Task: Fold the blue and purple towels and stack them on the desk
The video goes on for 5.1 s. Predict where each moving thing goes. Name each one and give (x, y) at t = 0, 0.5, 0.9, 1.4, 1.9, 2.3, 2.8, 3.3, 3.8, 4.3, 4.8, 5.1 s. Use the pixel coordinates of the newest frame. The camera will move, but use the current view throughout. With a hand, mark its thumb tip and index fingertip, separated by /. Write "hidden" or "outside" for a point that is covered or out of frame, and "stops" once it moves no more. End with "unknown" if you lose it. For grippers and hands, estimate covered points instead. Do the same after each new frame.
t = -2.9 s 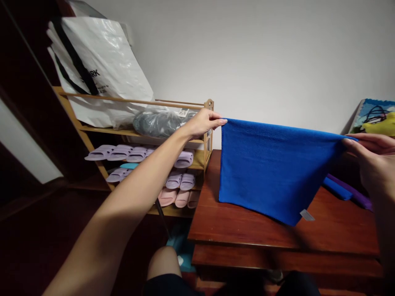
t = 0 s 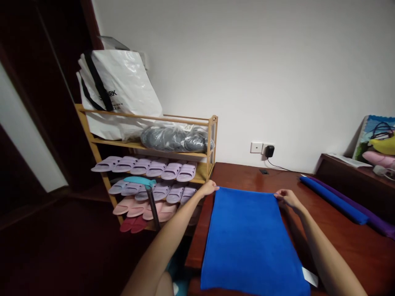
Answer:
blue towel: (250, 234) (246, 237) (247, 240) (249, 243) (248, 242) (249, 234) (247, 230) (249, 228) (245, 213) (245, 204) (239, 188) (238, 185)
left hand: (223, 188)/(216, 191) (238, 198)/(238, 189) (237, 200)/(233, 189) (237, 201)/(231, 190) (240, 206)/(235, 193) (228, 258)/(230, 230) (233, 260)/(236, 232) (235, 274)/(239, 238) (235, 243)/(237, 222) (235, 241)/(238, 220) (233, 215)/(233, 202) (229, 210)/(229, 197)
right hand: (273, 192)/(276, 196) (246, 202)/(246, 191) (248, 203)/(251, 192) (252, 204)/(257, 195) (251, 206)/(255, 195) (262, 267)/(261, 235) (260, 260)/(259, 231) (263, 269)/(261, 237) (254, 244)/(256, 222) (253, 259)/(253, 233) (247, 214)/(249, 202) unknown

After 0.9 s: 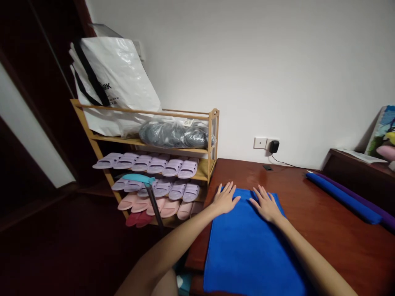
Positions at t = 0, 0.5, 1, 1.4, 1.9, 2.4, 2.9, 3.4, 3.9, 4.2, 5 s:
blue towel: (250, 238) (252, 241) (252, 241) (253, 234) (251, 230) (252, 228) (248, 212) (248, 202) (242, 185) (241, 182) (240, 177)
left hand: (240, 197)/(236, 186) (239, 199)/(233, 187) (243, 205)/(238, 190) (231, 260)/(233, 230) (235, 263)/(239, 232) (238, 278)/(242, 240) (238, 244)/(240, 221) (238, 241)/(241, 219) (236, 214)/(236, 200) (232, 208)/(232, 195) (229, 199)/(232, 191)
right hand: (251, 200)/(254, 189) (256, 202)/(260, 192) (255, 204)/(259, 193) (266, 269)/(265, 235) (264, 261)/(264, 231) (267, 271)/(266, 238) (258, 245)/(260, 221) (257, 261)/(257, 232) (250, 213)/(252, 200) unknown

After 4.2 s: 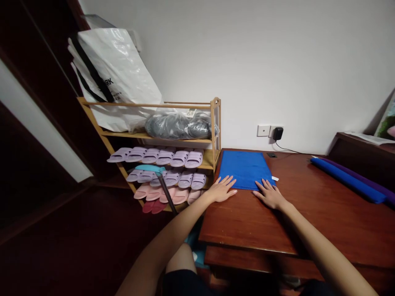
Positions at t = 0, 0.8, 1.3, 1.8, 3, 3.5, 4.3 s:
blue towel: (346, 179) (346, 179) (346, 179) (345, 178) (296, 217) (274, 217) (264, 223)
left hand: (237, 192)/(236, 181) (234, 184)/(237, 177) unknown

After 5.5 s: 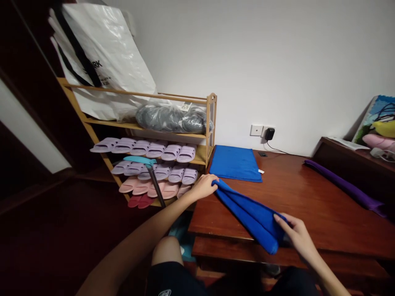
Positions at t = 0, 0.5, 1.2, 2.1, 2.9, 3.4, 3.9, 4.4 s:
blue towel: (249, 215) (270, 224) (268, 228) (275, 221) (278, 222) (278, 222) (281, 223) (281, 219)
left hand: (215, 183)/(221, 180) (263, 226)/(267, 212) (239, 224)/(251, 218) (235, 220)/(226, 219) (246, 187)/(245, 176) unknown
right hand: (274, 217)/(272, 225) (288, 219)/(283, 202) (274, 214)/(273, 198) (298, 217)/(297, 201) (299, 203)/(299, 192) (300, 203)/(299, 192) (304, 204)/(303, 193) unknown

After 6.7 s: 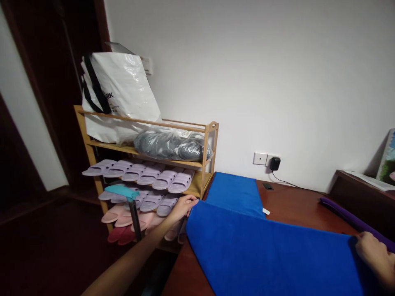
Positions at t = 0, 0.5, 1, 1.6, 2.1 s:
blue towel: (281, 257) (282, 263) (299, 292) outside outside
left hand: (199, 200)/(196, 203) (192, 217)/(188, 218) (195, 231)/(197, 226) (196, 227)/(193, 230) (193, 220)/(191, 224)

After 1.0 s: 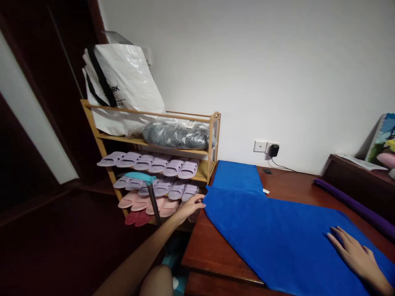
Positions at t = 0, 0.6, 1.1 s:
left hand: (206, 205)/(207, 201) (207, 201)/(204, 204) (205, 195)/(202, 199)

